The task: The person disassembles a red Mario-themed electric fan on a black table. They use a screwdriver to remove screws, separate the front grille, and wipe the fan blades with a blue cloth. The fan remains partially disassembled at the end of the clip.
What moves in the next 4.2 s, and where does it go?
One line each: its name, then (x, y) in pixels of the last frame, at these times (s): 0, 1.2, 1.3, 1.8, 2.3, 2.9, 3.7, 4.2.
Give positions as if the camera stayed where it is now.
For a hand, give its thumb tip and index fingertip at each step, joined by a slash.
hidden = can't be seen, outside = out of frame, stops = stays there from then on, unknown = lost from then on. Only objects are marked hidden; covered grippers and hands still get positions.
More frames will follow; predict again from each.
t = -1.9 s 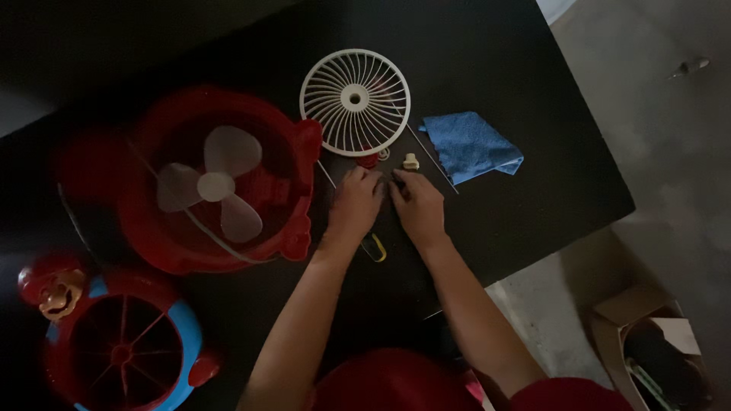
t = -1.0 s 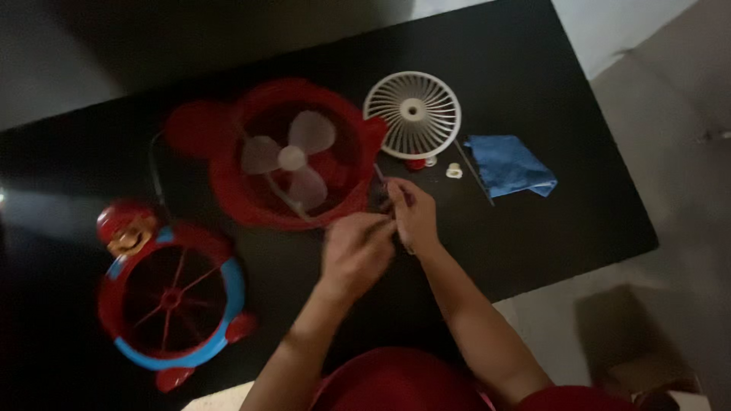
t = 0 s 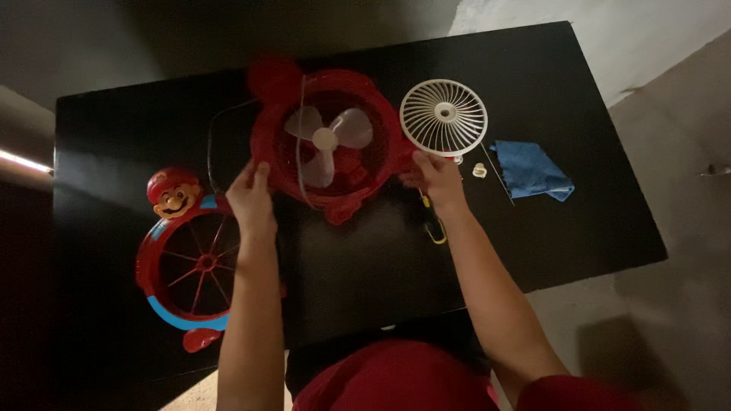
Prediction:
red fan housing with translucent blades: (326, 139) (322, 149) (322, 149) (322, 149) (325, 150) (311, 145) (322, 150) (326, 149)
thin gray power cord: (298, 143) (298, 143) (298, 143) (298, 143) (298, 143) (227, 132) (205, 102) (191, 82)
left hand: (262, 164)/(254, 158) (429, 216)/(426, 199) (437, 210)/(431, 190) (454, 202)/(447, 184) (370, 209)/(360, 196) (316, 90)/(304, 77) (285, 29)/(288, 5) (199, 132)/(155, 113)
right hand: (418, 152)/(410, 155) (444, 192)/(444, 184) (456, 192)/(455, 186) (461, 192)/(464, 184) (399, 179)/(396, 174) (381, 153)/(392, 138) (394, 159)/(394, 136) (397, 159)/(397, 139)

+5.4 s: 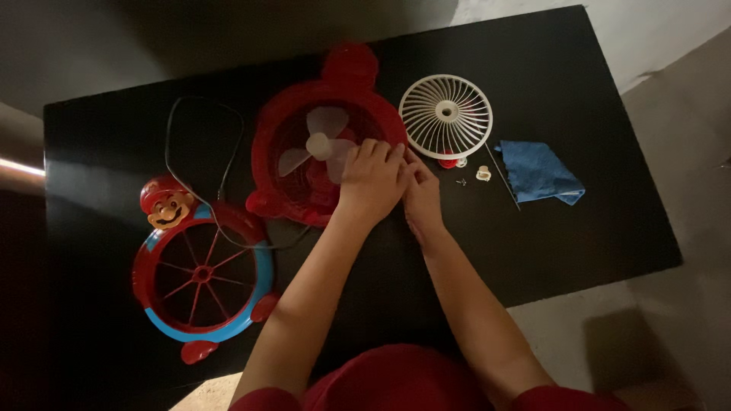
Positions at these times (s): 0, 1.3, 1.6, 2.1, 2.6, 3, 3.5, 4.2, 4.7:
red fan housing with translucent blades: (326, 148) (326, 152) (326, 153) (319, 150) (319, 150) (319, 150) (326, 149) (329, 163) (327, 170)
left hand: (409, 167)/(399, 146) (396, 176)/(396, 152) (397, 177)/(395, 147) (442, 200)/(442, 184) (450, 211)/(444, 189) (423, 202)/(427, 186) (371, 214)/(371, 198) (398, 214)/(384, 184) (388, 232)/(379, 203)
right hand: (404, 159)/(398, 151) (405, 163)/(392, 159) (403, 165)/(392, 162) (451, 178)/(450, 175) (463, 187)/(465, 180) (451, 180)/(453, 176) (399, 146)/(403, 133) (405, 199)/(396, 194) (458, 177)/(441, 163)

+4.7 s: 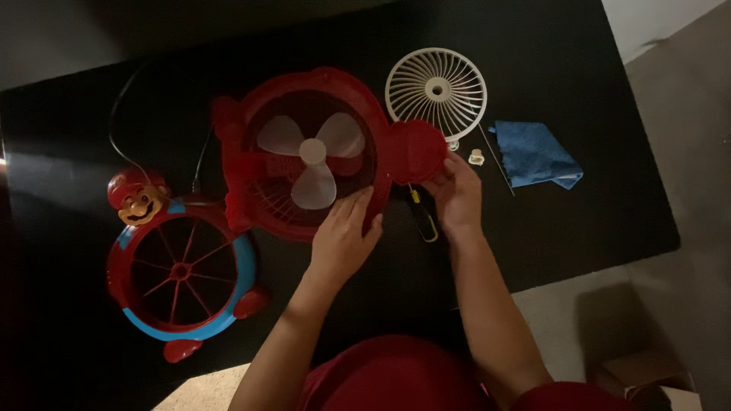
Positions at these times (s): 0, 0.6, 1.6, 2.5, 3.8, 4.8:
left hand: (379, 218)/(369, 187) (379, 227)/(370, 195) (375, 229)/(372, 198) (356, 234)/(360, 200) (366, 214)/(364, 171) (378, 196)/(382, 156)
right hand: (451, 159)/(433, 144) (447, 160)/(429, 154) (449, 158)/(425, 157) (413, 136)/(401, 131) (397, 139)/(383, 145) (398, 155)/(387, 161)

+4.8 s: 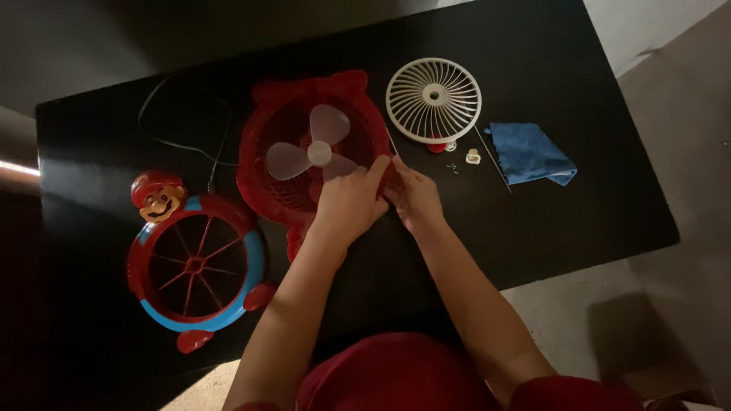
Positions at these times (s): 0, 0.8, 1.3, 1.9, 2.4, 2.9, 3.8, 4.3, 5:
left hand: (378, 198)/(382, 159) (392, 197)/(383, 163) (389, 196)/(376, 144) (440, 205)/(435, 185) (446, 206)/(447, 192) (269, 211)/(258, 199) (302, 225)/(284, 213) (283, 220)/(263, 203) (229, 173)/(225, 171)
right hand: (398, 158)/(388, 164) (395, 170)/(381, 168) (391, 168)/(372, 166) (449, 177)/(453, 173) (457, 170)/(460, 166) (344, 223)/(342, 225) (348, 223)/(353, 219) (360, 183)/(366, 177) (344, 195)/(367, 176)

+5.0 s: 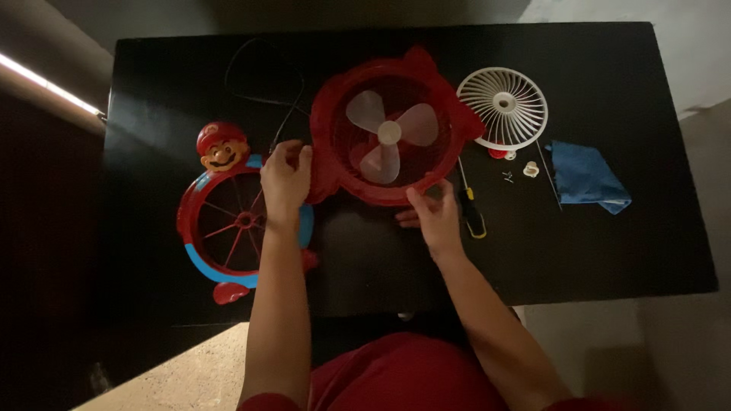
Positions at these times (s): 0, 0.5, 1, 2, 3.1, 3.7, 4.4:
red fan housing with translucent blades: (387, 132) (393, 143) (392, 143) (393, 137) (402, 133) (402, 131) (390, 123)
left hand: (306, 143)/(298, 141) (296, 177)/(308, 170) (289, 186)/(308, 176) (410, 222)/(413, 204) (372, 203)/(370, 195) (336, 182)/(327, 165) (373, 166)/(361, 141)
right hand: (410, 190)/(430, 176) (426, 195)/(437, 185) (428, 195)/(438, 189) (487, 162)/(486, 148) (485, 155)/(485, 147) (483, 154)/(482, 148) (435, 200)/(434, 203)

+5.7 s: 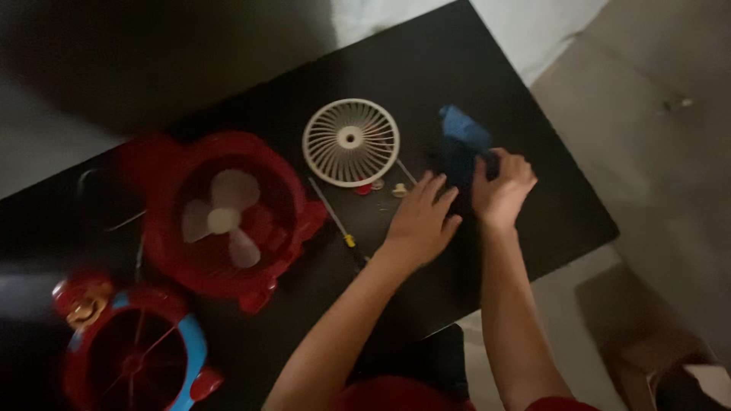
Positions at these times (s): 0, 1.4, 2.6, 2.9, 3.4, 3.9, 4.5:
blue cloth: (468, 145) (281, 202) (271, 202) (265, 208) (267, 211) (264, 214) (262, 221)
left hand: (458, 218)/(452, 187) (232, 257)/(206, 233) (263, 232)/(246, 209) (256, 230)/(247, 212) (245, 223)/(243, 214) (241, 221)/(239, 209) (247, 234)/(238, 213)
right hand: (480, 158)/(490, 150) (311, 201)/(301, 173) (290, 208)/(295, 196) (292, 219)/(290, 200) (289, 216)/(288, 198) (285, 221)/(285, 204) (285, 224)/(283, 206)

